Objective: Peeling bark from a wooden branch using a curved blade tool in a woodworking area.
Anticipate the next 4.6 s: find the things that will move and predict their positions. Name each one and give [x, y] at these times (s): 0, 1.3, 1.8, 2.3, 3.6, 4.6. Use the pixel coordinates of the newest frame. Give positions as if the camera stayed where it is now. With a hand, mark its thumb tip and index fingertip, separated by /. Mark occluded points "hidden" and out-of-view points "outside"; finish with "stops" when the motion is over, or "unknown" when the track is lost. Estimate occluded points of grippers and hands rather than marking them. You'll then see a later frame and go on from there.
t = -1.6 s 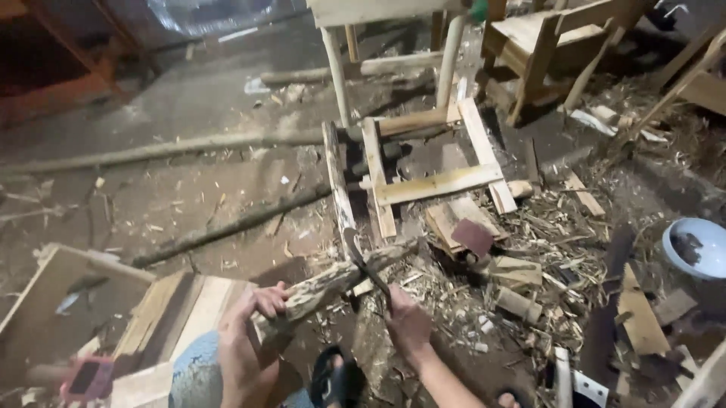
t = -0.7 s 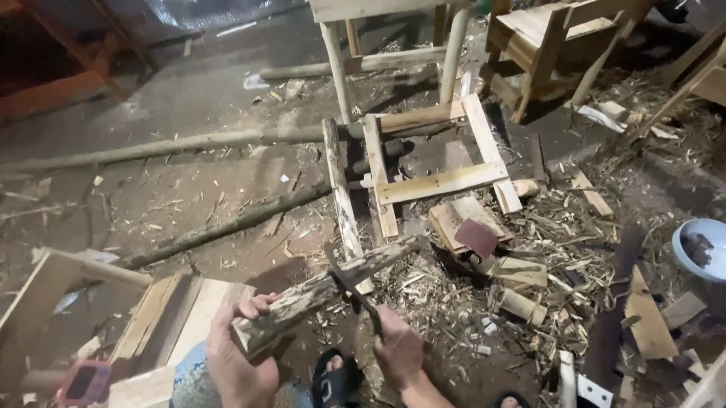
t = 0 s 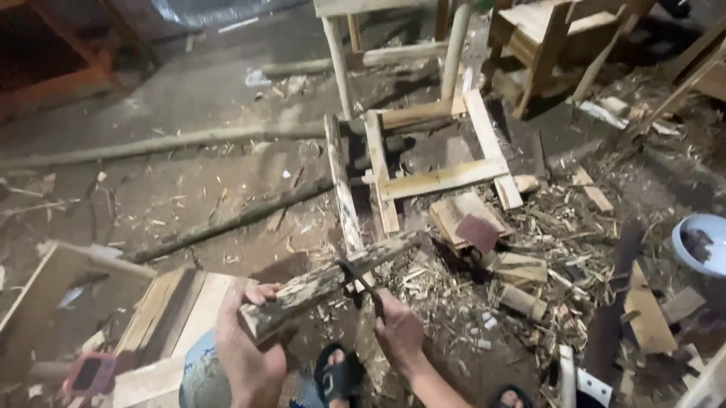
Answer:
curved blade sickle: [361, 280] [348, 274] [345, 274] stops
left hand: [233, 292]/[250, 306] [227, 291]/[243, 299] [210, 285]/[242, 293] [222, 284]/[246, 290] [220, 290]/[242, 296] [211, 287]/[240, 293]

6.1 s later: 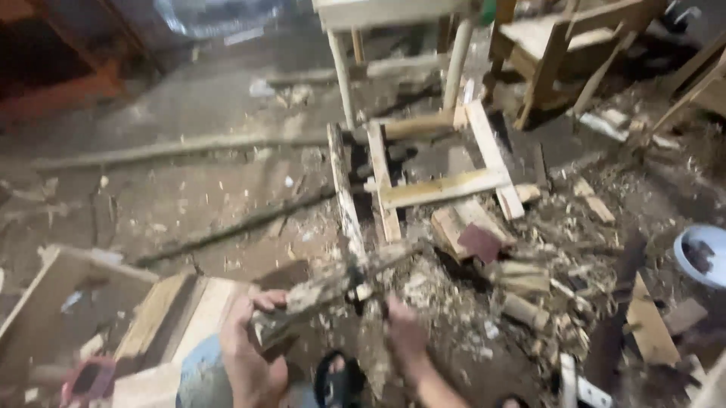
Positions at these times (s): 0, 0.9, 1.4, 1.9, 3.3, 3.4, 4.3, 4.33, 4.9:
short partly peeled wooden branch: [331, 287] [333, 288] [332, 287] [343, 294] [344, 291] [347, 295] stops
curved blade sickle: [363, 275] [376, 273] [374, 277] [374, 283] [391, 283] [386, 285] [389, 282] stops
left hand: [252, 310]/[263, 315] [269, 317]/[272, 322] [266, 314]/[279, 324] [273, 332]/[288, 346] [280, 334]/[292, 348] [294, 347]/[299, 362] [296, 348]/[302, 365] [299, 350]/[305, 366] [276, 329]/[292, 346]
right hand: [382, 299]/[386, 307] [392, 295]/[395, 314] [389, 296]/[390, 309] [397, 311]/[392, 318] [406, 298]/[400, 314] [407, 311]/[402, 313] [415, 323]/[403, 290] [417, 318]/[407, 288] [409, 313]/[404, 288]

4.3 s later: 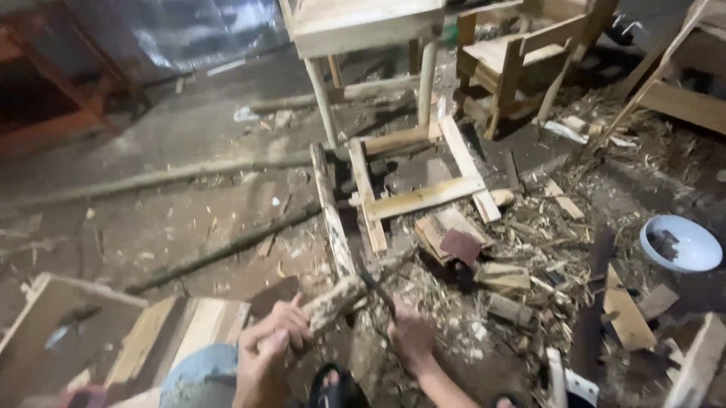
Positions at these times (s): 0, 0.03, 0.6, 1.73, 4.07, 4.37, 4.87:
short partly peeled wooden branch: [338, 298] [338, 296] [339, 295] [333, 302] [326, 342] [326, 342] [328, 305]
curved blade sickle: [375, 288] [377, 285] [375, 284] [382, 278] [379, 294] [379, 296] [399, 253]
left hand: [289, 338]/[295, 354] [292, 340]/[298, 355] [270, 327]/[286, 341] [268, 331]/[283, 343] unknown
right hand: [403, 325]/[389, 294] [405, 320]/[394, 292] [397, 316]/[391, 293] [404, 301]/[397, 292] [393, 314]/[390, 301] [393, 318]/[391, 300] [415, 280]/[412, 283]

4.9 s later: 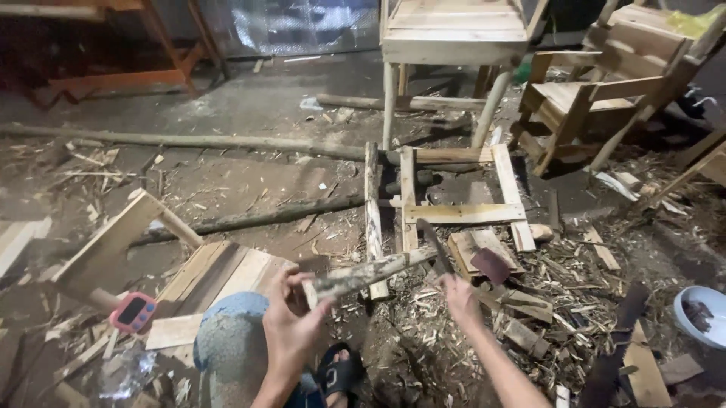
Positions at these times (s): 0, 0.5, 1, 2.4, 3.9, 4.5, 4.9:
short partly peeled wooden branch: [369, 274] [362, 247] [391, 267] [354, 323] [376, 335] [364, 328] [365, 328]
curved blade sickle: [437, 248] [485, 198] [510, 190] [412, 242] [445, 272] [411, 286] [411, 286]
left hand: [336, 299]/[306, 267] [277, 258]/[322, 229] [402, 279]/[385, 239] [306, 311]/[345, 295] [350, 361]/[371, 322] [359, 350]/[369, 309] [359, 348]/[370, 311]
right hand: [447, 276]/[442, 279] [504, 235]/[492, 244] [522, 240]/[503, 252] [424, 281]/[432, 252] [462, 308]/[461, 293] [435, 321]/[434, 318] [435, 321]/[433, 318]

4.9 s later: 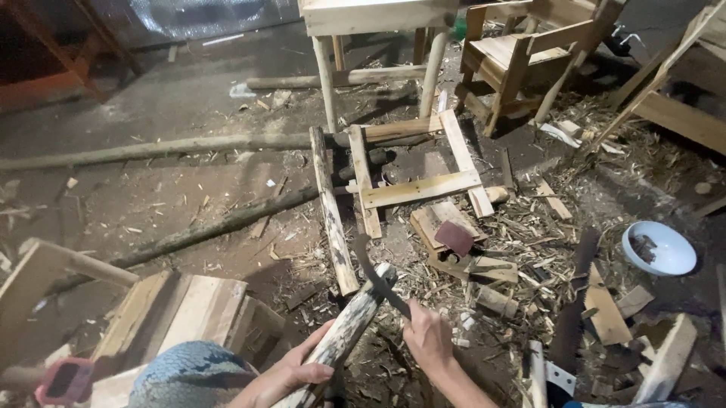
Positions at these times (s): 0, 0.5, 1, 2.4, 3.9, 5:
curved blade sickle: [380, 283] [373, 291] [386, 283] [389, 275] [399, 264] [396, 263]
left hand: [329, 374]/[338, 325] [329, 381]/[338, 328] [332, 384]/[342, 329] [312, 370]/[342, 334] [314, 380]/[330, 340] [317, 381]/[346, 332]
right hand: [410, 315]/[407, 312] [409, 317]/[405, 313] [419, 313]/[415, 307] [422, 303]/[420, 304] [424, 297]/[423, 298] [429, 294]/[422, 285]

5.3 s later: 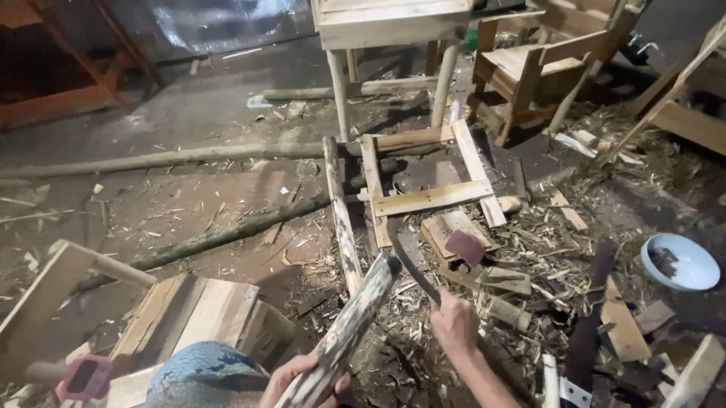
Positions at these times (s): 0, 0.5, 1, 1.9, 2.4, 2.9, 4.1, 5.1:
curved blade sickle: [408, 263] [413, 267] [383, 286] [384, 286] [384, 281] [387, 282] [392, 275] [440, 254]
left hand: [315, 362]/[348, 337] [323, 350]/[356, 357] [330, 362]/[351, 323] [337, 350]/[355, 327] [337, 351]/[355, 325] [333, 353]/[347, 328] [325, 354]/[352, 325] [321, 361]/[357, 344]
right hand: [439, 304]/[437, 288] [438, 298]/[437, 295] [419, 319]/[416, 314] [416, 317]/[416, 320] [424, 312]/[419, 307] [423, 311]/[419, 305] [425, 306]/[423, 304] [451, 289]/[455, 280]

